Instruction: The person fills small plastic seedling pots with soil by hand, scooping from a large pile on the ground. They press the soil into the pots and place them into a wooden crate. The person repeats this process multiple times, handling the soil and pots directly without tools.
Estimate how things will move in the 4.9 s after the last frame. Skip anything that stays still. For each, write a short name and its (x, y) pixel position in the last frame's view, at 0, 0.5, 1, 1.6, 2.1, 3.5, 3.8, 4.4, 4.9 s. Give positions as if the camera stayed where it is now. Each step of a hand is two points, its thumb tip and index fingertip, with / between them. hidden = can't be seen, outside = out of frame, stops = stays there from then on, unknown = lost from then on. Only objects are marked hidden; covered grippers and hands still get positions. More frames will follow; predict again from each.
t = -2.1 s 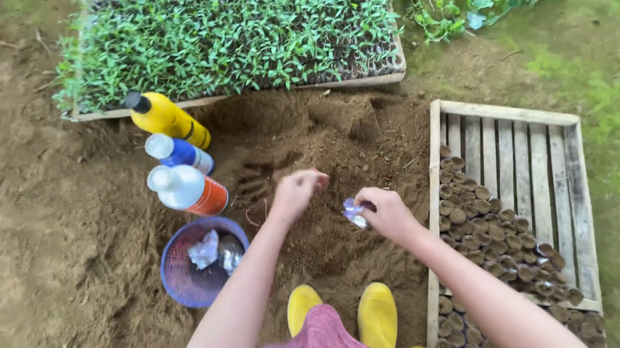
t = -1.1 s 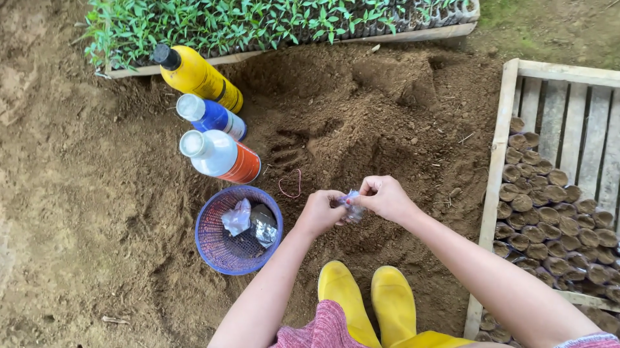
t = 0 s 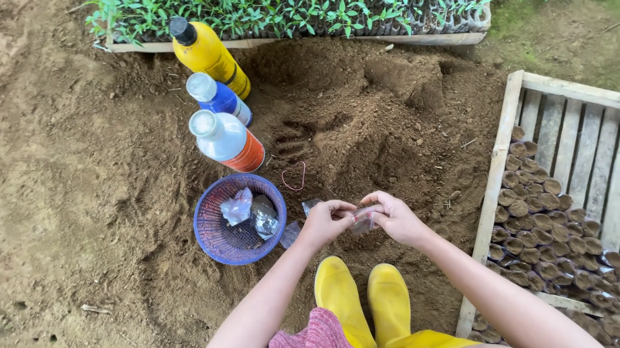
small plastic seedling bag: (363, 218) (362, 229) (366, 218) (360, 203) (355, 186) (365, 203) (364, 203) (365, 201) (369, 203)
left hand: (354, 221)/(356, 209) (354, 220)/(355, 229) (363, 217)/(363, 214) (356, 200)/(354, 204) (344, 188)/(348, 186) (358, 203)/(365, 201) stops
right hand: (367, 215)/(359, 202) (362, 220)/(358, 218) (369, 210)/(366, 205) (366, 200)/(365, 196) (367, 180)/(362, 171) (375, 202)/(374, 201) (370, 203)/(369, 201) (369, 206)/(367, 203) (379, 203)/(378, 196)

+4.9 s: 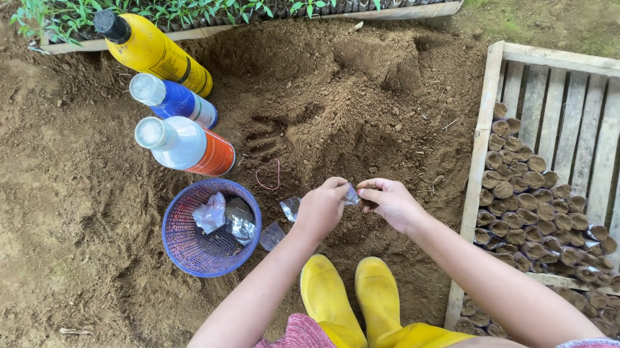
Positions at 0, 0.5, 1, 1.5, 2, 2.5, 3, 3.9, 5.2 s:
right hand: (359, 195)/(358, 187) (355, 201)/(353, 189) (353, 194)/(348, 183) (359, 195)/(351, 184) (374, 195)/(371, 185) (366, 192)/(364, 186) (358, 194)/(356, 185) (363, 189)/(353, 179) (359, 196)/(351, 181)

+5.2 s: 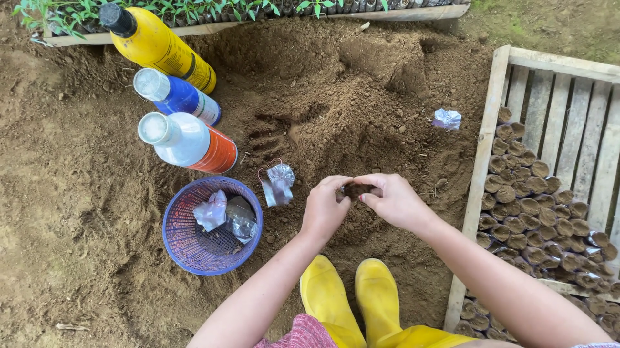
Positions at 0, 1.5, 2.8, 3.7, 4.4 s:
small plastic seedling bag: (351, 190) (341, 182) (340, 189) stops
left hand: (345, 198)/(353, 181) (340, 195)/(342, 169) (339, 196)/(346, 172) (344, 196)/(347, 166) (342, 198)/(344, 166)
right hand: (362, 198)/(354, 182) (349, 169)/(345, 165) (359, 193)/(350, 183) (344, 192)/(344, 188) (350, 197)/(343, 191)

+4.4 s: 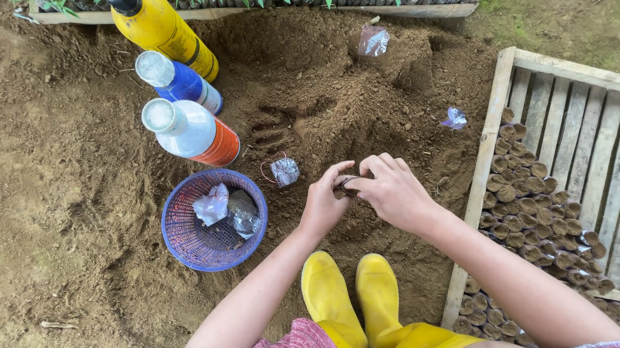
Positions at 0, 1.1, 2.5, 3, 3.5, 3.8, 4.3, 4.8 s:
small plastic seedling bag: (345, 185) (358, 186) (363, 189) (363, 194) (355, 191) (343, 187) (345, 196) (362, 192)
left hand: (351, 194)/(354, 161) (362, 199)/(361, 175) (361, 196)/(355, 155) (368, 203)/(374, 179) (363, 197)/(373, 178) (350, 197)/(355, 178) (348, 207)/(356, 187) (368, 205)/(369, 186)
right hand: (360, 193)/(353, 187) (383, 176)/(373, 168) (370, 196)/(365, 179) (371, 198)/(363, 186) (366, 225)/(362, 187) (375, 186)/(367, 176) (369, 197)/(366, 188) (387, 197)/(378, 179)

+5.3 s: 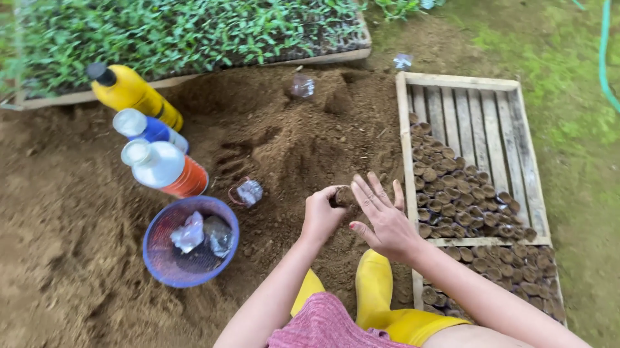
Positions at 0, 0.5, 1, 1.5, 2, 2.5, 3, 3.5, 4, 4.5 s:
small plastic seedling bag: (343, 197) (342, 197) (358, 187) (365, 178) (353, 185) (379, 165) (440, 144) (431, 142) stops
left hand: (347, 205)/(348, 188) (349, 199)/(352, 186) (359, 195)/(362, 183) (366, 188)/(367, 169) (347, 193)/(343, 160) (365, 180)/(365, 149) (374, 205)/(373, 161) stops
right hand: (348, 224)/(351, 186) (349, 234)/(347, 189) (362, 221)/(363, 178) (376, 192)/(379, 159) (353, 198)/(344, 172) (385, 173)/(376, 160) (439, 151)/(436, 138) (431, 147)/(426, 138) (439, 135)/(431, 131) (430, 137)/(430, 135)

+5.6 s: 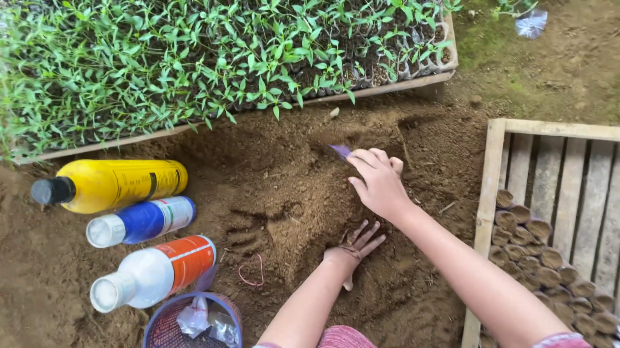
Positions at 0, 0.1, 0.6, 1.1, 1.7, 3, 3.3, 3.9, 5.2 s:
small plastic seedling bag: (342, 152) (354, 169) (390, 280) (355, 310) (351, 293) (338, 293) (341, 285) (339, 281) (342, 261)
left hand: (345, 290)/(384, 237) (342, 278)/(382, 233) (378, 274)/(375, 249) (355, 291)/(350, 268) (343, 291)/(344, 277) (335, 284)/(339, 284) (338, 287)/(339, 278) (333, 276)/(334, 272) (337, 262)/(344, 256)
right hand: (352, 180)/(349, 161) (361, 190)/(360, 182) (398, 289)/(399, 268) (369, 310)/(364, 289) (363, 280)/(359, 259) (346, 282)/(350, 282) (348, 269)/(348, 270) (350, 275)/(351, 270) (360, 263)/(356, 249)

